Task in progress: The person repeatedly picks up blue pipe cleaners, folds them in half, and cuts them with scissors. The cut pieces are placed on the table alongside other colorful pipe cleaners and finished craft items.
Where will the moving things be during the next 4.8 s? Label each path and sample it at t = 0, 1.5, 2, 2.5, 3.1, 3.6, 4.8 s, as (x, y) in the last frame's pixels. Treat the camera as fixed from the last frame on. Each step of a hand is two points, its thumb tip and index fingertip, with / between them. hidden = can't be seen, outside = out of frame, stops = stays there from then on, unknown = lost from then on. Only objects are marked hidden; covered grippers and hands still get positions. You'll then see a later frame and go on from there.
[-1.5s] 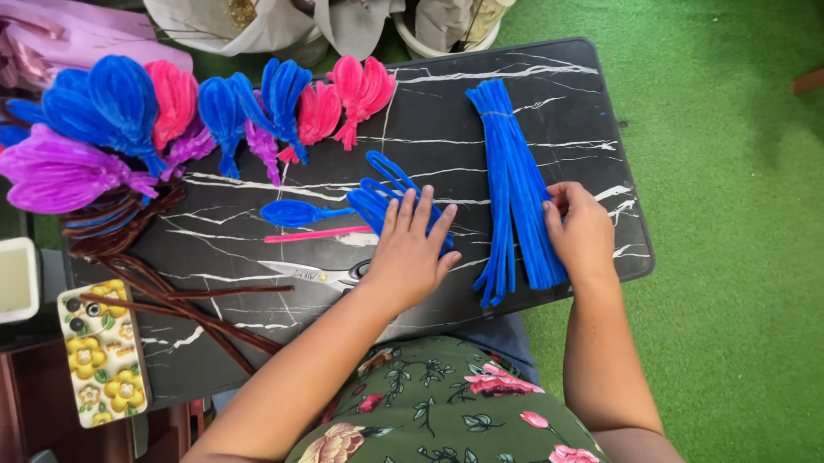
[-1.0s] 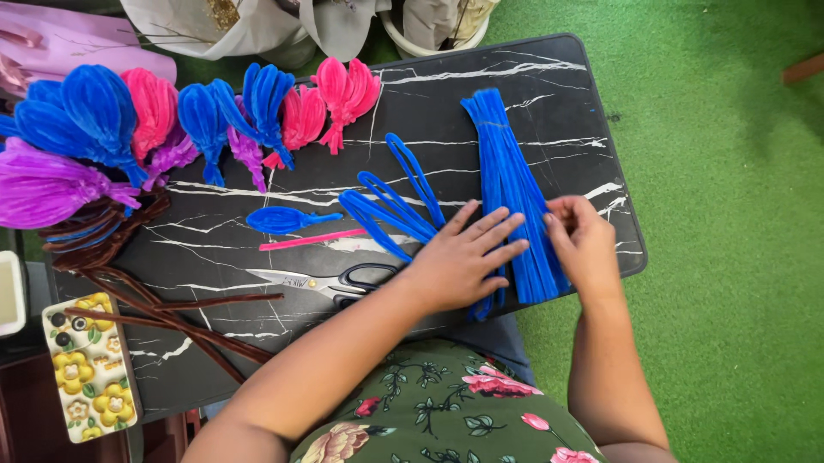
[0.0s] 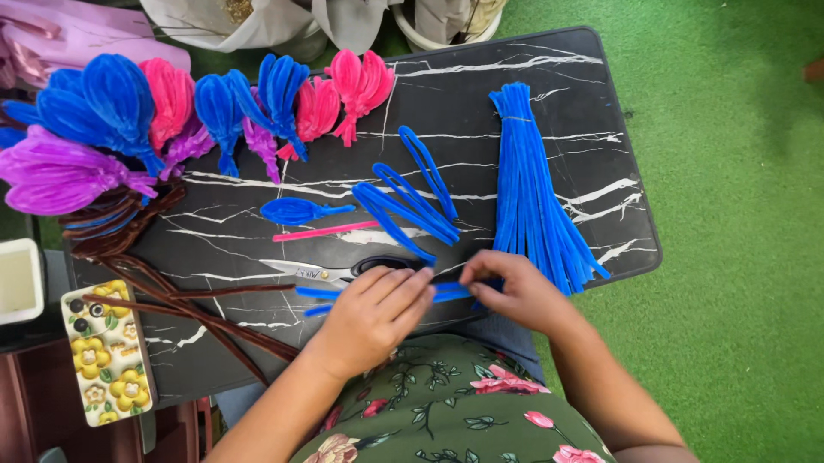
scissors with dark handles: (323, 274) (323, 274) (323, 274) (323, 274) (311, 286) (315, 292) (299, 277)
blue pipe cleaner: (431, 295) (370, 231) (342, 248) (334, 252) (279, 239) (197, 254) (293, 260)
blue pipe cleaner: (322, 309) (411, 272) stops
left hand: (427, 301)/(432, 292) (311, 210)/(322, 214) (280, 218)/(291, 220) (273, 214)/(282, 215) (231, 217)/(248, 208) (167, 238)/(187, 225) (291, 257)/(322, 253)
right hand: (467, 289)/(463, 282) (393, 287)/(392, 283) (405, 284)/(409, 272) (392, 285)/(388, 285) (365, 293)/(369, 277) (382, 320)/(373, 291) (346, 346)/(342, 289)

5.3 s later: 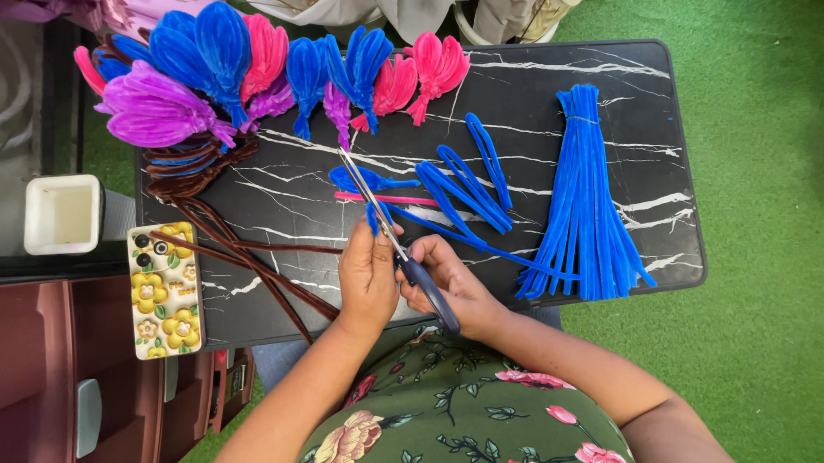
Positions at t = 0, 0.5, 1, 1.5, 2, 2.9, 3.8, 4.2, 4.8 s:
scissors with dark handles: (388, 231) (379, 262) (404, 260) stops
blue pipe cleaner: (377, 225) (296, 228) (390, 277) (412, 281) (396, 255) (396, 265) (472, 230) (508, 138) (520, 138)
short blue pipe cleaner piece: hidden hidden hidden (393, 274) (350, 258) (343, 268) (351, 258) (380, 263) (420, 247)
left hand: (380, 232)/(401, 233) (293, 224)/(315, 224) (391, 279)/(394, 300) (391, 287)/(399, 280) (383, 270)/(381, 268) (376, 252)/(373, 243) (370, 231)/(391, 226) (387, 249)/(402, 262) (401, 275)/(401, 271)
right hand: (408, 291)/(414, 262) (411, 297)/(410, 274) (412, 272)/(402, 259) (440, 247)/(445, 240) (437, 256)/(438, 248) (417, 295)/(420, 285) (468, 220)/(468, 220) (505, 173)/(514, 157) (451, 231)/(446, 219)

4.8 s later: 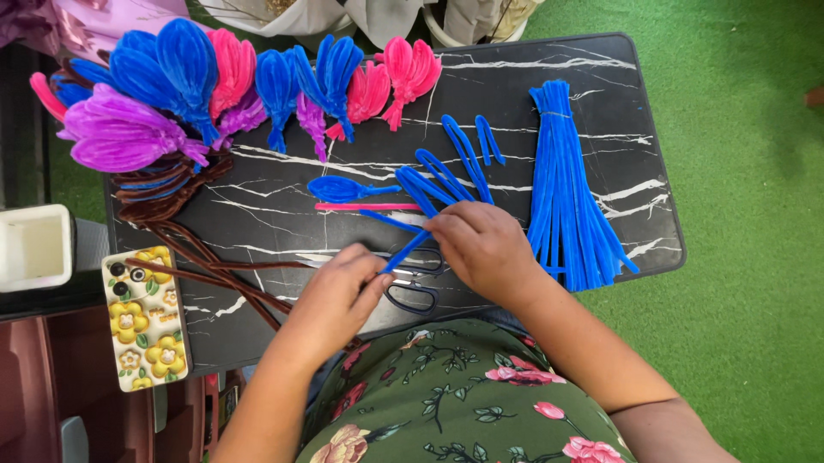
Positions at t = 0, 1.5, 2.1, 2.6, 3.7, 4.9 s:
short blue pipe cleaner piece: (404, 252) (380, 249) (393, 234) (489, 144) stops
blue pipe cleaner: (412, 228) (412, 228) (412, 228) (412, 228) (481, 198) (411, 183)
left hand: (387, 281)/(388, 277) (350, 234)/(352, 231) (357, 233)/(351, 229) (327, 229)/(337, 217) (388, 217)/(409, 217) (362, 204)/(383, 206)
right hand: (433, 233)/(428, 221) (404, 269)/(408, 247) (416, 262)/(424, 247) (507, 173)/(512, 163) (570, 235)/(545, 211) (481, 230)/(480, 216)

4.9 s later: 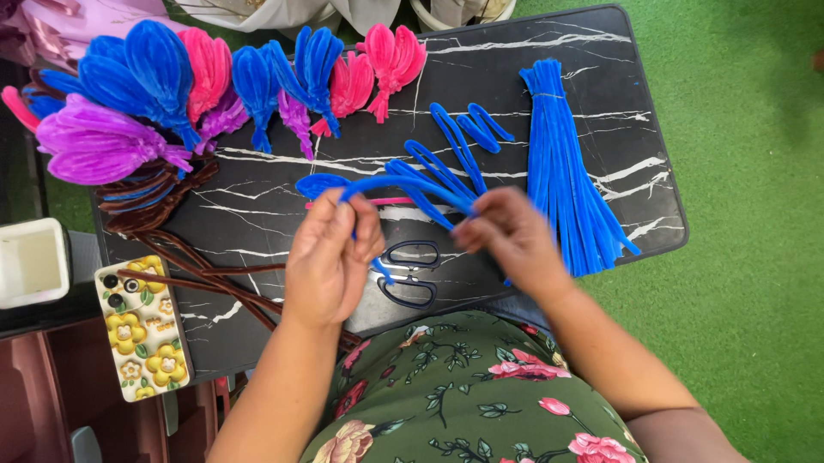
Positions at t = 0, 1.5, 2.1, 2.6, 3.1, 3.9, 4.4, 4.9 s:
scissors with dark handles: (376, 270) (376, 270) (379, 273) (373, 261) (333, 274) (342, 250) (353, 248) (367, 268)
blue pipe cleaner: (393, 181) (359, 228) (312, 231) (256, 245) (301, 253) (340, 242) (354, 245) (290, 263)
left hand: (345, 205)/(367, 206) (301, 198)/(311, 196) (281, 209)/(301, 199) (232, 223)/(254, 216) (284, 228)/(309, 225) (342, 241)/(367, 245) (358, 249)/(377, 253) (286, 255)/(309, 256)
right hand: (473, 222)/(471, 208) (411, 267)/(412, 261) (396, 285)/(402, 266) (427, 292)/(419, 269) (398, 335)/(390, 285) (386, 316)/(382, 272) (385, 300)/(391, 275) (404, 289)/(401, 268)

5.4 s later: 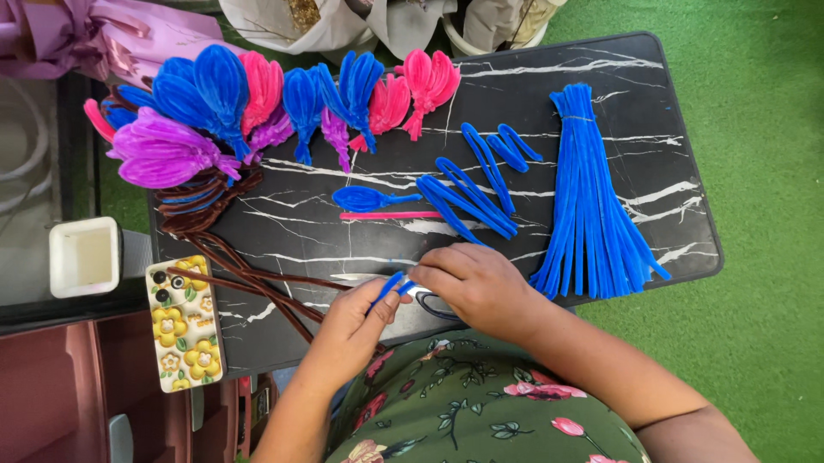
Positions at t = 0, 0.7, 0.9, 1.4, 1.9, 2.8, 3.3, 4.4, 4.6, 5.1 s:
blue pipe cleaner: (391, 287) (404, 271) (402, 269) (400, 273) (498, 153) (509, 144) stops
short blue pipe cleaner piece: hidden (357, 274) (354, 275) (355, 291) (354, 295) (426, 279) (411, 253) (409, 270) (409, 278) (507, 191)
left hand: (394, 294)/(409, 302) (387, 272)/(395, 269) (384, 268)/(388, 269) (376, 264)/(377, 264) (355, 253)/(371, 253) (428, 279)/(438, 288) (402, 278)/(402, 270) (383, 253)/(375, 259) (385, 254)/(373, 261) (353, 243)/(349, 230)
right hand: (430, 279)/(411, 271) (433, 271)/(433, 269) (425, 276)/(425, 274) (423, 286)/(427, 273) (517, 175)/(519, 165) (446, 273)/(437, 269) (460, 245)/(459, 239) (428, 288)/(430, 270) (427, 291)/(428, 275) (488, 187)/(485, 179)

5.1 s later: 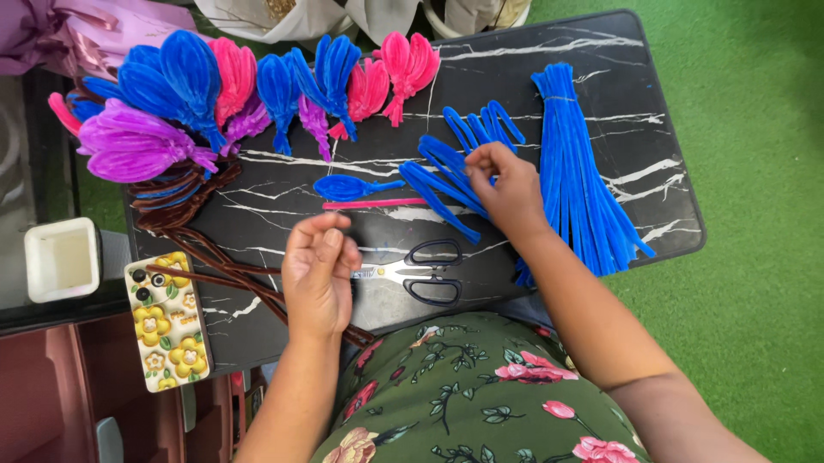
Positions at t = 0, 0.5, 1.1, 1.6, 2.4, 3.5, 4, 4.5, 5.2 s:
short blue pipe cleaner piece: (491, 174) (473, 134) stops
long folded blue pipe cleaner: (463, 135) (480, 125) (492, 135) stops
blue pipe cleaner: hidden hidden hidden hidden (589, 180) (677, 197) (509, 204) (410, 160) (402, 174)
left hand: (335, 232)/(331, 219) (332, 246)/(329, 238) (354, 251)/(352, 246) (514, 278)/(518, 270) (553, 283)/(574, 248) (574, 281)/(593, 251) (441, 205)/(458, 192) (381, 163)/(403, 164) (362, 142)/(377, 150)
right hand: (472, 171)/(468, 163) (497, 153)/(496, 151) (579, 174)/(589, 162) (598, 185)/(602, 170) (600, 192)/(601, 179) (687, 218)/(689, 205) (569, 238)/(553, 216) (485, 225)/(473, 225) (423, 245)/(412, 248)

